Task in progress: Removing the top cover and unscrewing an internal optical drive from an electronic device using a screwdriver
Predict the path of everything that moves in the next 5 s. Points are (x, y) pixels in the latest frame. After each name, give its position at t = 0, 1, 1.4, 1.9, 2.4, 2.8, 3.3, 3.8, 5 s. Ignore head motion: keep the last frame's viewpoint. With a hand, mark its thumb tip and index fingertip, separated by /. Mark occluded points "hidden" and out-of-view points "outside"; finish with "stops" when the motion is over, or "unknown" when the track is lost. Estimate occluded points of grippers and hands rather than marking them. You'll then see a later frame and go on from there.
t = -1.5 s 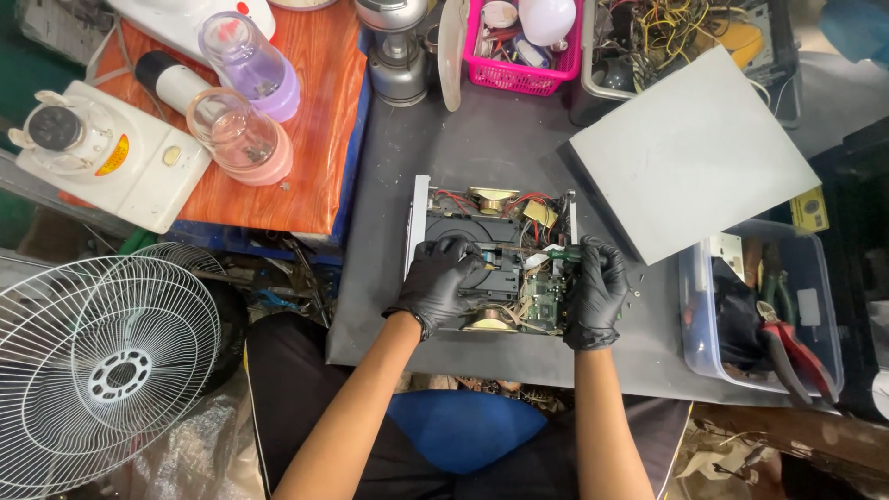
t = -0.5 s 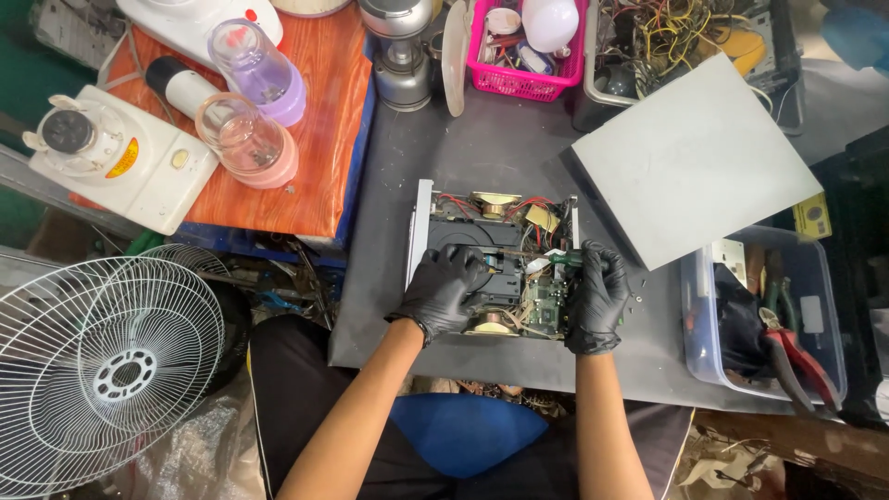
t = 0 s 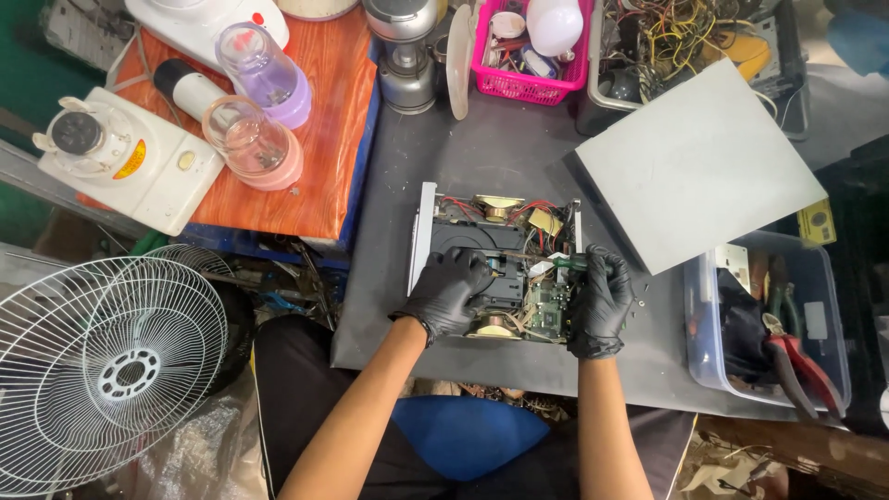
green-handled screwdriver: (564, 261) (572, 263) (616, 301) stops
black disc tray with silver front: (456, 247) (456, 247) (457, 261) (441, 255) (426, 254) (406, 254) (394, 253) (389, 252) (385, 250)
left hand: (482, 298)/(478, 275) (473, 289)/(469, 264) (416, 248)/(411, 245) (399, 243)/(402, 252) (414, 240)/(404, 243) (388, 240)/(383, 235) (377, 239)/(372, 236) (399, 261)/(365, 230) (451, 288)/(429, 222)
right hand: (593, 249)/(595, 252) (603, 251)/(604, 245) (535, 261)/(530, 246) (488, 277)/(503, 280) (478, 270)/(497, 272) (481, 266)/(495, 269) (491, 264)/(502, 264) (503, 251)/(517, 248) (478, 281)/(481, 257)

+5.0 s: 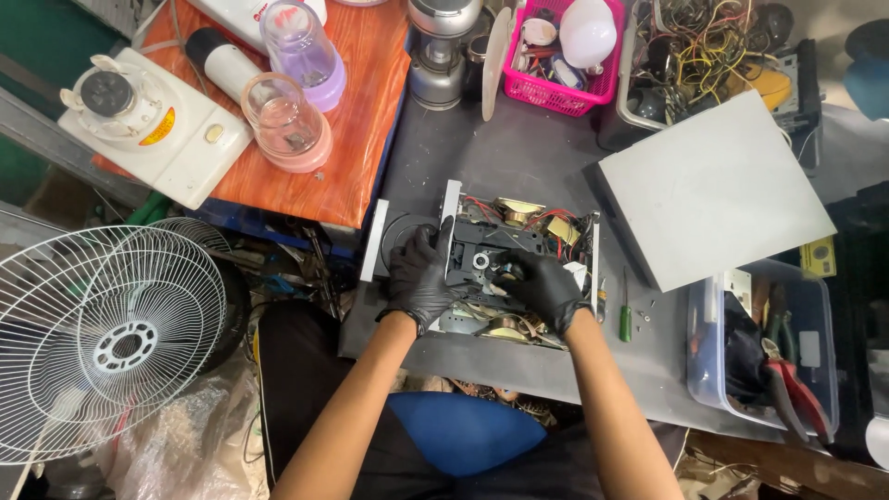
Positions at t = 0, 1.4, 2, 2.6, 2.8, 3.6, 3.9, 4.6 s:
right hand: (495, 283)/(499, 260) (537, 278)/(537, 263) (545, 285)/(541, 265) (540, 282)/(539, 265) (522, 305)/(519, 285) (501, 283)/(500, 255) (492, 262)/(493, 249) (474, 273)/(475, 250)

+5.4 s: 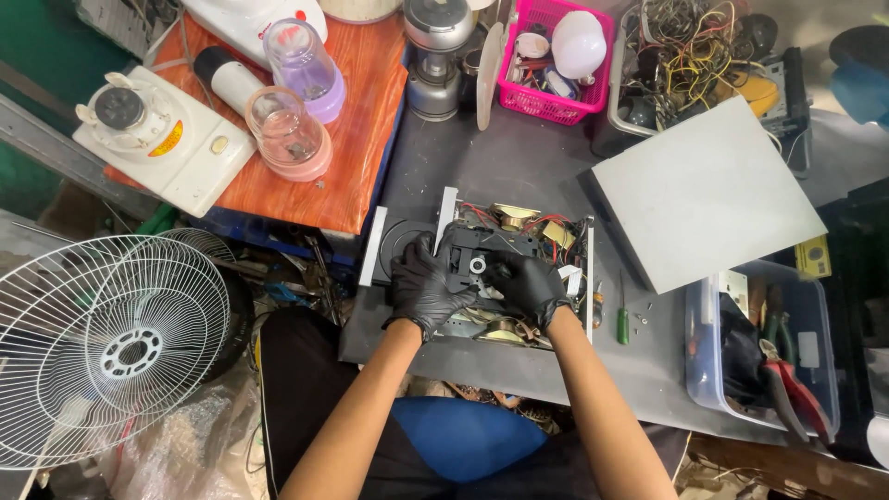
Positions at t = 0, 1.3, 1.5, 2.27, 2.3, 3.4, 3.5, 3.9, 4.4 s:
green-handled screwdriver: (622, 318) (622, 318) (622, 318) hidden hidden (593, 274) stops
black disc tray with silver front: (403, 250) (403, 250) (403, 250) (406, 254) (406, 254) (450, 259) (462, 264) (463, 264) (474, 265)
left hand: (475, 296)/(450, 234) (474, 296)/(451, 234) (470, 295)/(450, 233) (412, 277)/(385, 231) (412, 276)/(384, 230) (458, 279)/(411, 222) (461, 276)/(424, 225) (456, 275)/(428, 225) (449, 280)/(432, 226)
right hand: (490, 283)/(488, 258) (493, 276)/(491, 256) (494, 277)/(493, 255) (559, 257)/(559, 250) (565, 255)/(563, 249) (617, 272)/(611, 260) stops

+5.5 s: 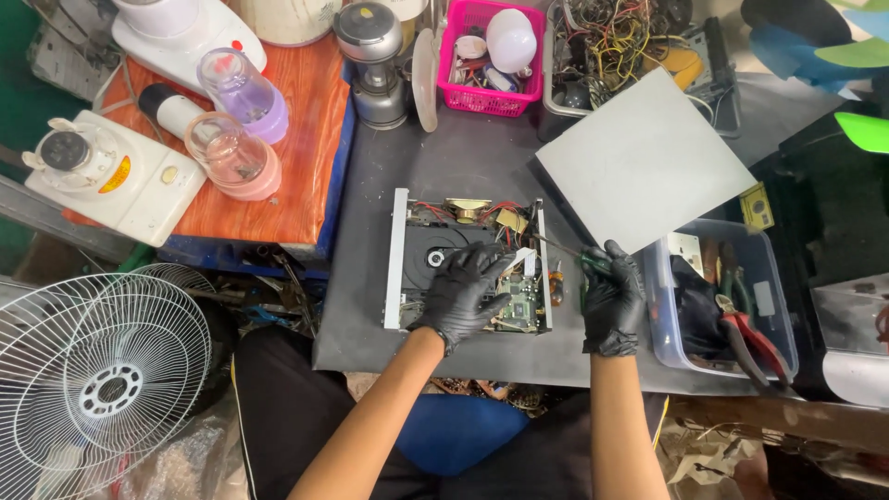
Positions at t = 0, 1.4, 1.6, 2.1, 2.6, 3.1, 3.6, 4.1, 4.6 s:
green-handled screwdriver: (589, 258) (589, 284) (585, 293) stops
left hand: (505, 297)/(508, 261) (513, 292)/(529, 265) (506, 292)/(521, 259) (415, 269)/(391, 231) (408, 282)/(391, 254) (406, 266)/(392, 237) (406, 278)/(388, 245) (408, 256)/(398, 221) (447, 258)/(439, 215)
right hand: (612, 263)/(608, 246) (557, 308)/(552, 280) (559, 303)/(556, 282) (527, 277)/(539, 249) (537, 282)/(542, 254) (535, 285)/(540, 263) (536, 284)/(545, 261) (526, 291)/(535, 263) (522, 295)/(539, 273)

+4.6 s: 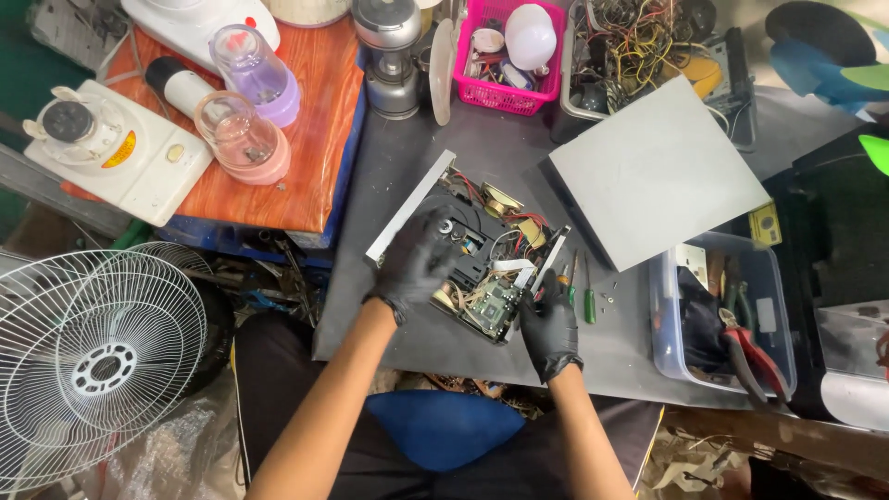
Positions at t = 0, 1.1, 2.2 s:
open DVD player chassis: (472, 247) (466, 235) (454, 217)
left hand: (458, 254)/(453, 210) (488, 328)/(509, 308) (419, 298)/(443, 278)
right hand: (529, 296)/(546, 274) (558, 245)/(564, 240) (528, 263)/(531, 256)

